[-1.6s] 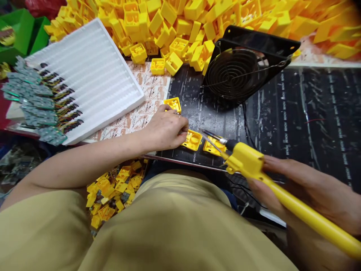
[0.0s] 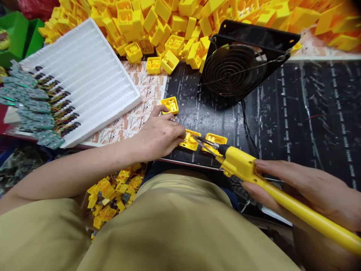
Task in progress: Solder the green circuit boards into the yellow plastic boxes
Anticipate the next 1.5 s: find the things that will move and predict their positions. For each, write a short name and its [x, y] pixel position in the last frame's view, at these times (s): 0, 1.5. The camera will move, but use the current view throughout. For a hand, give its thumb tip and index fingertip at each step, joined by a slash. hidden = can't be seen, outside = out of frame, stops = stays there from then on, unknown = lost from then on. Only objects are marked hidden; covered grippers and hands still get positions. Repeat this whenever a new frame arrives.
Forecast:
yellow soldering gun: [241, 164] [298, 128]
left hand: [181, 136]/[178, 140] [186, 145]/[198, 129]
right hand: [247, 180]/[256, 159] [242, 153]/[241, 145]

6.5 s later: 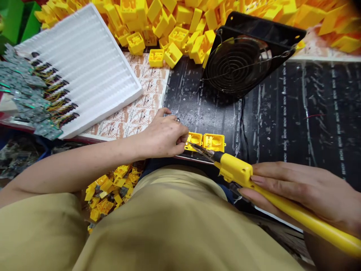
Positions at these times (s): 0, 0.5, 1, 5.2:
yellow soldering gun: [237, 170] [238, 170] [245, 170] [199, 122]
yellow plastic box: [214, 142] [214, 142] [214, 142] [184, 140]
left hand: [182, 142]/[178, 145] [182, 142]/[178, 144] [181, 142]/[177, 144] [121, 95]/[120, 96]
right hand: [248, 188]/[246, 180] [247, 189]/[252, 187] [248, 186]/[263, 185] [184, 147]/[181, 132]

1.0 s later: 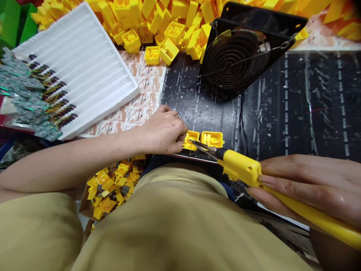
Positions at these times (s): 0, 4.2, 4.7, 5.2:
yellow soldering gun: [243, 168] [195, 119] [210, 139] [227, 163]
yellow plastic box: [212, 140] [182, 138] [184, 135] [184, 134]
left hand: [179, 141]/[175, 142] [116, 94]/[115, 96] [172, 133]/[170, 136] [171, 138]/[167, 141]
right hand: [245, 184]/[260, 183] [181, 146]/[177, 131] unknown

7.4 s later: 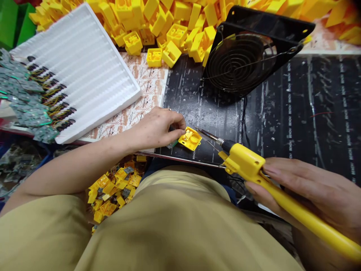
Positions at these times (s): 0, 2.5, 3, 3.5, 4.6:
yellow soldering gun: [246, 163] hidden hidden hidden [234, 126]
yellow plastic box: [155, 57] [155, 57] [156, 50] [151, 75] [151, 75]
yellow plastic box: [171, 54] [171, 54] [177, 60] [181, 102] [188, 123]
yellow plastic box: [177, 35] hidden [180, 42] [211, 142] [216, 145]
left hand: [180, 131]/[181, 133] [123, 129]/[132, 128] [171, 75]/[177, 60] [169, 128]/[180, 120] [195, 134]/[188, 118]

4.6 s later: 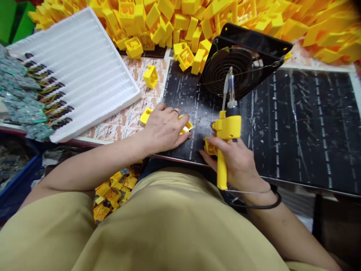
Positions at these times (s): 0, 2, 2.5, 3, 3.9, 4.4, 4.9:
yellow soldering gun: [227, 128] hidden hidden hidden hidden hidden [205, 156]
yellow plastic box: [185, 125] [190, 141] stops
yellow plastic box: [211, 146] hidden hidden hidden hidden [202, 142] [202, 142]
yellow plastic box: [147, 117] [170, 139] stops
green circuit board with wires: hidden hidden hidden [127, 112] [137, 132] hidden hidden
left hand: [192, 135]/[185, 120] [127, 131]/[132, 116] [31, 103]/[38, 97] [116, 103]/[130, 98] [144, 131]/[146, 132] [157, 134]/[159, 136] [159, 135]/[158, 137]

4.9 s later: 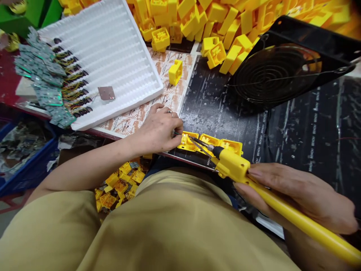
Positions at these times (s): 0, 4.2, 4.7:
brown-backed circuit board: [106, 93] [106, 93] [132, 103]
left hand: [179, 135]/[177, 137] [181, 132]/[177, 135] [120, 91]/[122, 92]

